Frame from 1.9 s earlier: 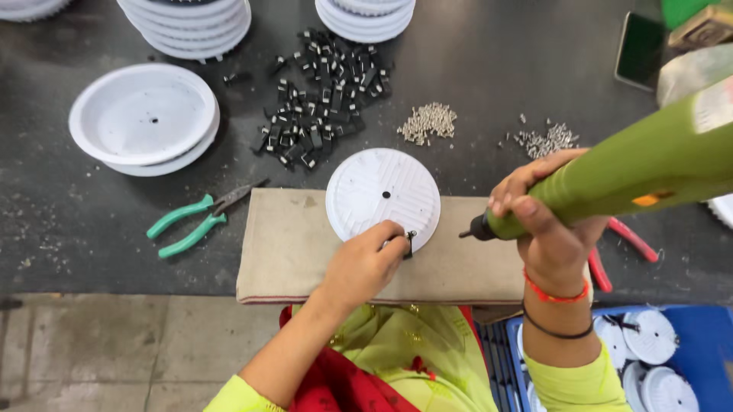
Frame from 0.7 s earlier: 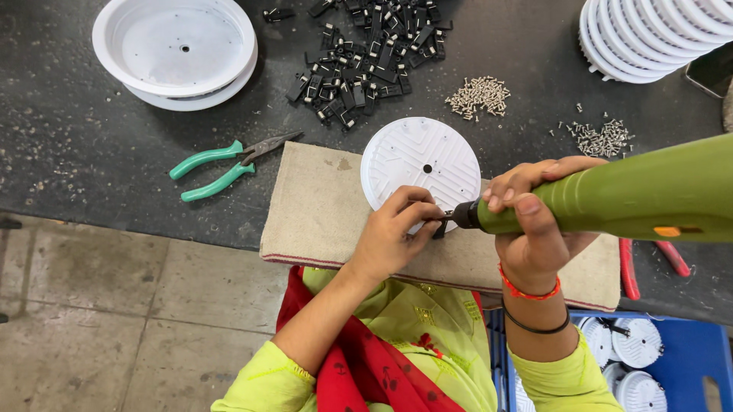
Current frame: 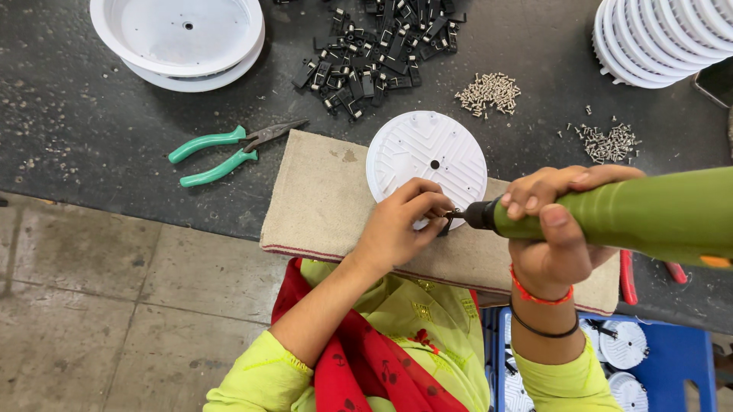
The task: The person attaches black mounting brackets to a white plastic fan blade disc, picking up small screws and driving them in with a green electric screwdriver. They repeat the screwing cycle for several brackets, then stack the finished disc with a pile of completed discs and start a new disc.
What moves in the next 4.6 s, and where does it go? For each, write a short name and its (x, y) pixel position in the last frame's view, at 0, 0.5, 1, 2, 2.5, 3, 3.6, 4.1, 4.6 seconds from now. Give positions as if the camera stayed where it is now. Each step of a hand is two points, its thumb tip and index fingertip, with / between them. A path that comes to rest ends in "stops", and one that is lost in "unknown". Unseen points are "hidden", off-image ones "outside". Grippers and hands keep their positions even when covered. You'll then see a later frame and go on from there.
green electric screwdriver: (619, 213) (617, 212) (612, 206) (629, 176) (696, 197) (653, 210) (641, 208) (622, 215) (689, 202)
white ribbed plastic disc: (428, 169) (428, 169) (428, 169) (423, 178) (425, 194) (439, 182) stops
black mounting bracket: (447, 222) (445, 222) (445, 219) (411, 166) (397, 142) (426, 127) stops
left hand: (442, 221)/(449, 205) (440, 222)/(450, 200) (443, 225)/(449, 196) (463, 256)/(449, 207) (417, 153)/(401, 142) (434, 132)/(434, 119) (368, 103)/(356, 82) (370, 117)/(372, 100) (380, 115)/(374, 109)
right hand: (555, 208)/(583, 186) (545, 208)/(574, 186) (519, 194)/(555, 182) (553, 179)/(582, 158) (657, 201)/(675, 190) (555, 200)/(587, 187) (566, 193)/(593, 181) (514, 198)/(544, 182) (553, 229)/(578, 195)

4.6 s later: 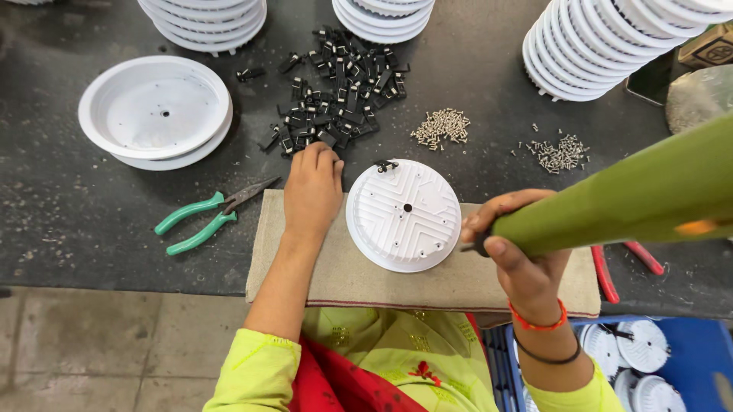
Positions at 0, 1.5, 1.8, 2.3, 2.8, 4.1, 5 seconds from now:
green electric screwdriver: (619, 200) (627, 120) stops
black mounting bracket: hidden (426, 271) (428, 274) (430, 269) (447, 313) hidden (437, 257)
left hand: (340, 163)/(333, 159) (419, 275)/(417, 268) (416, 285)/(419, 270) (418, 273)/(424, 280) (445, 320)/(437, 320) (459, 246)/(457, 241) (438, 256)/(424, 257)
right hand: (495, 243)/(511, 209) (445, 275)/(443, 265) (447, 280)/(443, 270) (445, 284)/(436, 269) (456, 318)/(454, 322) (430, 291)/(439, 293) (513, 149)/(511, 141)

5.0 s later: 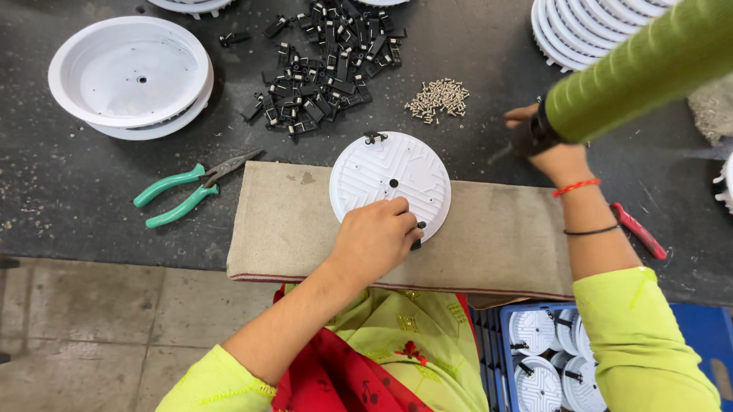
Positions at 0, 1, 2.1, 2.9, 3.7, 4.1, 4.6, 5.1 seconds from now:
green electric screwdriver: (630, 74) (630, 74) (602, 155) (530, 213) (499, 196) (513, 173) (582, 194) (533, 184)
black mounting bracket: (418, 235) (417, 229) (419, 232) (420, 223) (415, 225) (412, 225) (404, 224) (344, 176)
left hand: (418, 234)/(404, 234) (416, 235)/(404, 232) (415, 235)/(405, 236) (408, 231)/(404, 231) (405, 222)/(404, 225) (404, 230)/(400, 234) (401, 224)/(395, 219) (338, 179)/(334, 182)
right hand: (507, 122)/(506, 113) (433, 230)/(429, 221) (604, 155)/(616, 131) (507, 202)/(535, 184) (479, 197)/(510, 170) (483, 178)/(505, 164) (535, 194)/(554, 174) (477, 196)/(498, 174)

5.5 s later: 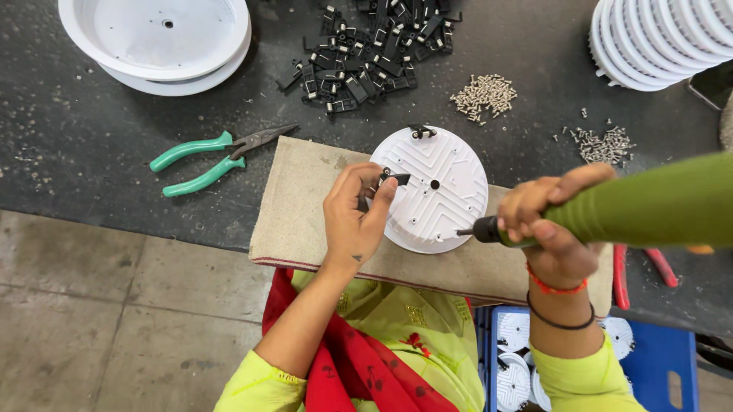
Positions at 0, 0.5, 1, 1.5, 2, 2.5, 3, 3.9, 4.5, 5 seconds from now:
green electric screwdriver: (624, 209) (710, 264) outside outside outside outside outside (629, 272) (596, 264) (576, 257)
black mounting bracket: (395, 179) (428, 244) (450, 295) (466, 304) (453, 255) (453, 254) (453, 254) (456, 243) (457, 240) (459, 236)
left hand: (391, 183)/(382, 179) (417, 248)/(415, 239) (439, 298)/(447, 294) (453, 304)/(442, 298) (450, 246)/(438, 229) (442, 244)/(439, 239) (452, 254)/(439, 250) (457, 250)/(442, 244) stops
right hand: (541, 223)/(562, 199) (551, 259)/(559, 221) (451, 305)/(438, 294) (444, 310)/(448, 302) (439, 259)/(450, 257) (698, 274)/(650, 239) outside (586, 242)/(605, 221) (603, 237)/(618, 218) (577, 243)/(599, 223)

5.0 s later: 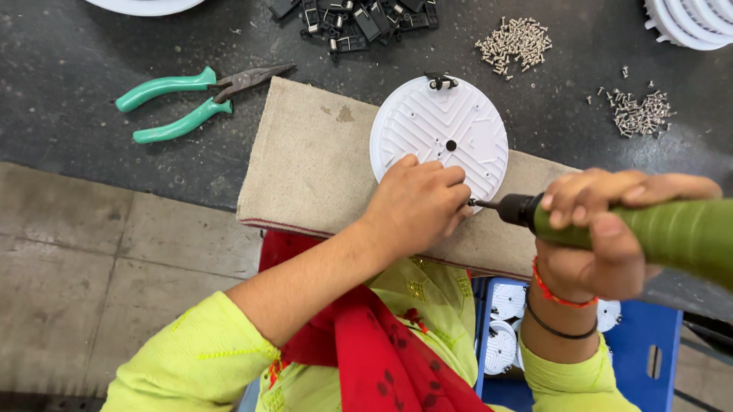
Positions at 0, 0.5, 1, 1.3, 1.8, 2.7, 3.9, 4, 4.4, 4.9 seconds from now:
green electric screwdriver: (653, 229) (637, 204) outside outside stops
black mounting bracket: (470, 203) (463, 205) (452, 220) (452, 240) (434, 251) (425, 241) (439, 261) (442, 253) (446, 250) (451, 260)
left hand: (463, 214)/(452, 208) (460, 216)/(447, 211) (463, 231)/(453, 208) (457, 268)/(456, 242) (441, 268)/(442, 249) (429, 256)/(431, 239) (431, 268)/(440, 263) (434, 275)/(444, 257) (439, 265)/(442, 250) (443, 277)/(455, 243)
right hand: (614, 215)/(646, 192) (608, 196)/(631, 173) (617, 212)/(609, 195) (474, 223)/(455, 220) (452, 243)/(440, 233) (442, 244)/(447, 238) (449, 271)/(439, 271) (452, 263)/(438, 262) (469, 266)/(464, 254) (467, 273)/(458, 267)

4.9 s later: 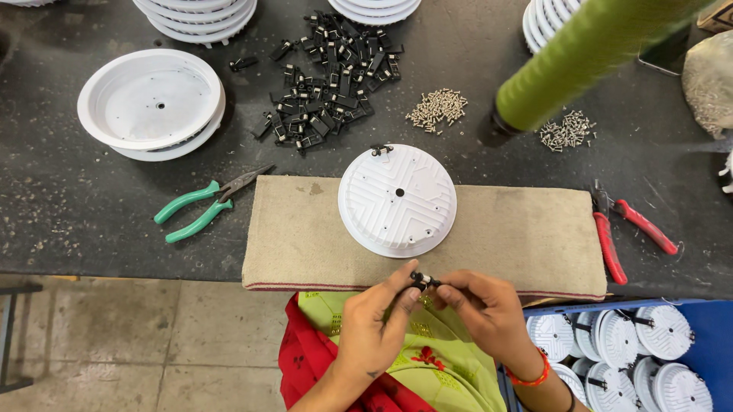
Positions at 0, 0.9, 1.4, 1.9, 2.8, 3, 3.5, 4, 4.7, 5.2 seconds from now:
black mounting bracket: (423, 280) (435, 276) (423, 319) (442, 297) (430, 253) (431, 250) (433, 241) (425, 242) stops
left hand: (414, 294)/(414, 261) (408, 298)/(413, 287) (415, 328)/(419, 321) (428, 295)/(412, 293) (437, 227)/(438, 222) (429, 237)/(439, 221) (422, 244)/(413, 235) stops
right hand: (445, 291)/(437, 288) (427, 292)/(425, 297) (436, 328)/(435, 321) (430, 321)/(443, 305) (429, 273)/(440, 268) (417, 268)/(416, 249) (458, 235)/(453, 225) (434, 228)/(439, 224) (510, 137)/(511, 131) (436, 231)/(435, 223)

